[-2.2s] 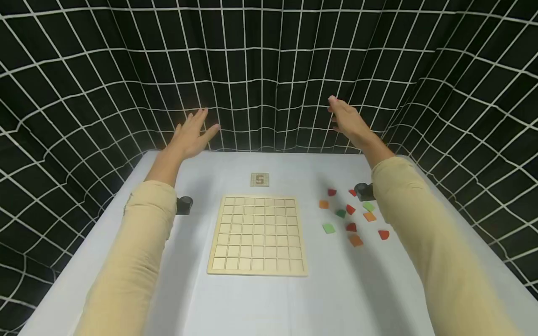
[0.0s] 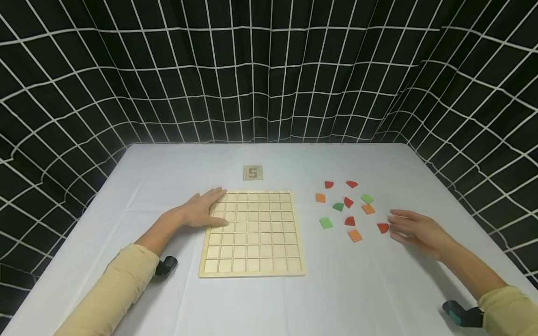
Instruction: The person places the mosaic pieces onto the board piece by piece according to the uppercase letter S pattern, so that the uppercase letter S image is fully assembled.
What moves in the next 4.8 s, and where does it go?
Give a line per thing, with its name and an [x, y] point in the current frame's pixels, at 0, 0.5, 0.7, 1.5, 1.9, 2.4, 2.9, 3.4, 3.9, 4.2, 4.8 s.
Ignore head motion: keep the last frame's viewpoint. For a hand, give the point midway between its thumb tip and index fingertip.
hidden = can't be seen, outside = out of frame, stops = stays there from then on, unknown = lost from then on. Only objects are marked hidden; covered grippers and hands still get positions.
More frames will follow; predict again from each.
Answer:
red quarter-circle tile: [383, 228] [381, 227] [379, 226] [381, 217] [374, 202] [346, 194] [322, 194] [304, 194] [282, 199] [274, 201] [267, 203]
right hand: [396, 217] [388, 218] [386, 220] [384, 217] [377, 201] [350, 196] [327, 194] [309, 193] [287, 198] [278, 201] [271, 204]

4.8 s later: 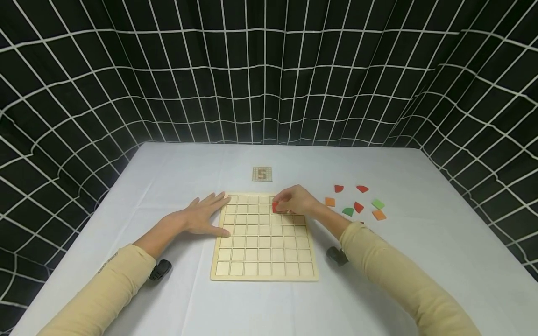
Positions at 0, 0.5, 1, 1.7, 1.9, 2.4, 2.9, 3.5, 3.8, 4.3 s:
right hand: [280, 206] [279, 207] [281, 200] [319, 180] [326, 179] [332, 183] [333, 197] stops

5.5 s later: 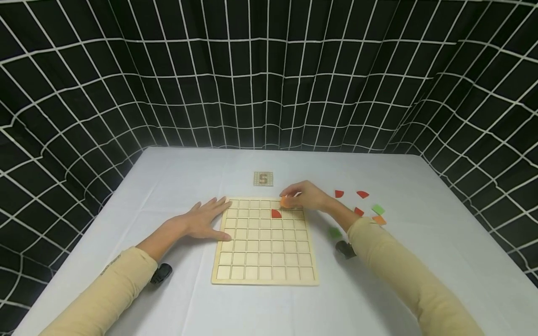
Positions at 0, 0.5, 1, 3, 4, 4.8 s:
orange square tile: [285, 202] [272, 204] [267, 206] [265, 214] stops
right hand: [288, 201] [275, 203] [269, 205] [269, 198] [322, 172] [344, 175]

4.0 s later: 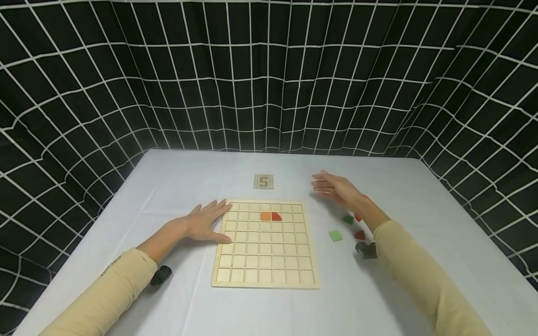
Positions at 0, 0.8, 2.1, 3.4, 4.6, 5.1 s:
red quarter-circle tile: [339, 196] [339, 196] [335, 200] [316, 202] [281, 204] [267, 208]
right hand: [322, 174] [344, 177] [339, 200] [320, 200] [285, 205] [271, 208]

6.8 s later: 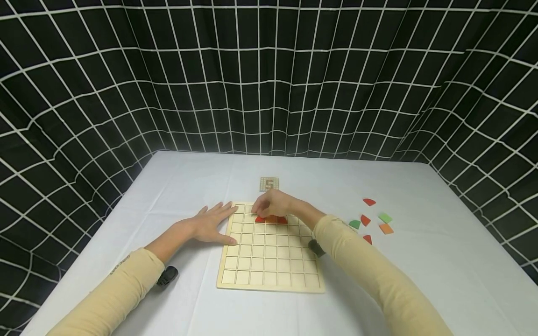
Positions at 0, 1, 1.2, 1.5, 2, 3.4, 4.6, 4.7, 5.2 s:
right hand: [261, 215] [264, 214] [264, 215] [261, 211] [276, 193] [339, 200] [345, 235] stops

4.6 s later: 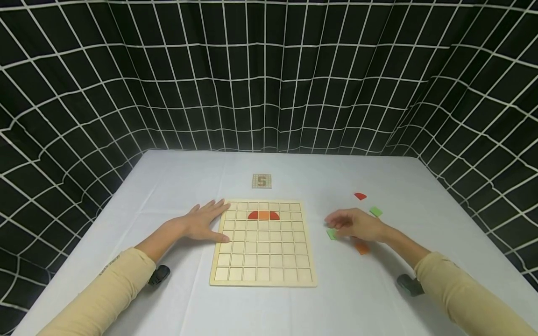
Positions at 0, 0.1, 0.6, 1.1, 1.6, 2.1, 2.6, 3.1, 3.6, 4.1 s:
light green square tile: [332, 233] [332, 234] [334, 232] [330, 223] [312, 217] [293, 220] [274, 221] [260, 223] [256, 224] [254, 224]
right hand: [336, 229] [336, 231] [336, 233] [333, 224] [316, 217] [297, 222] [278, 222] [264, 223] [259, 224] [259, 223]

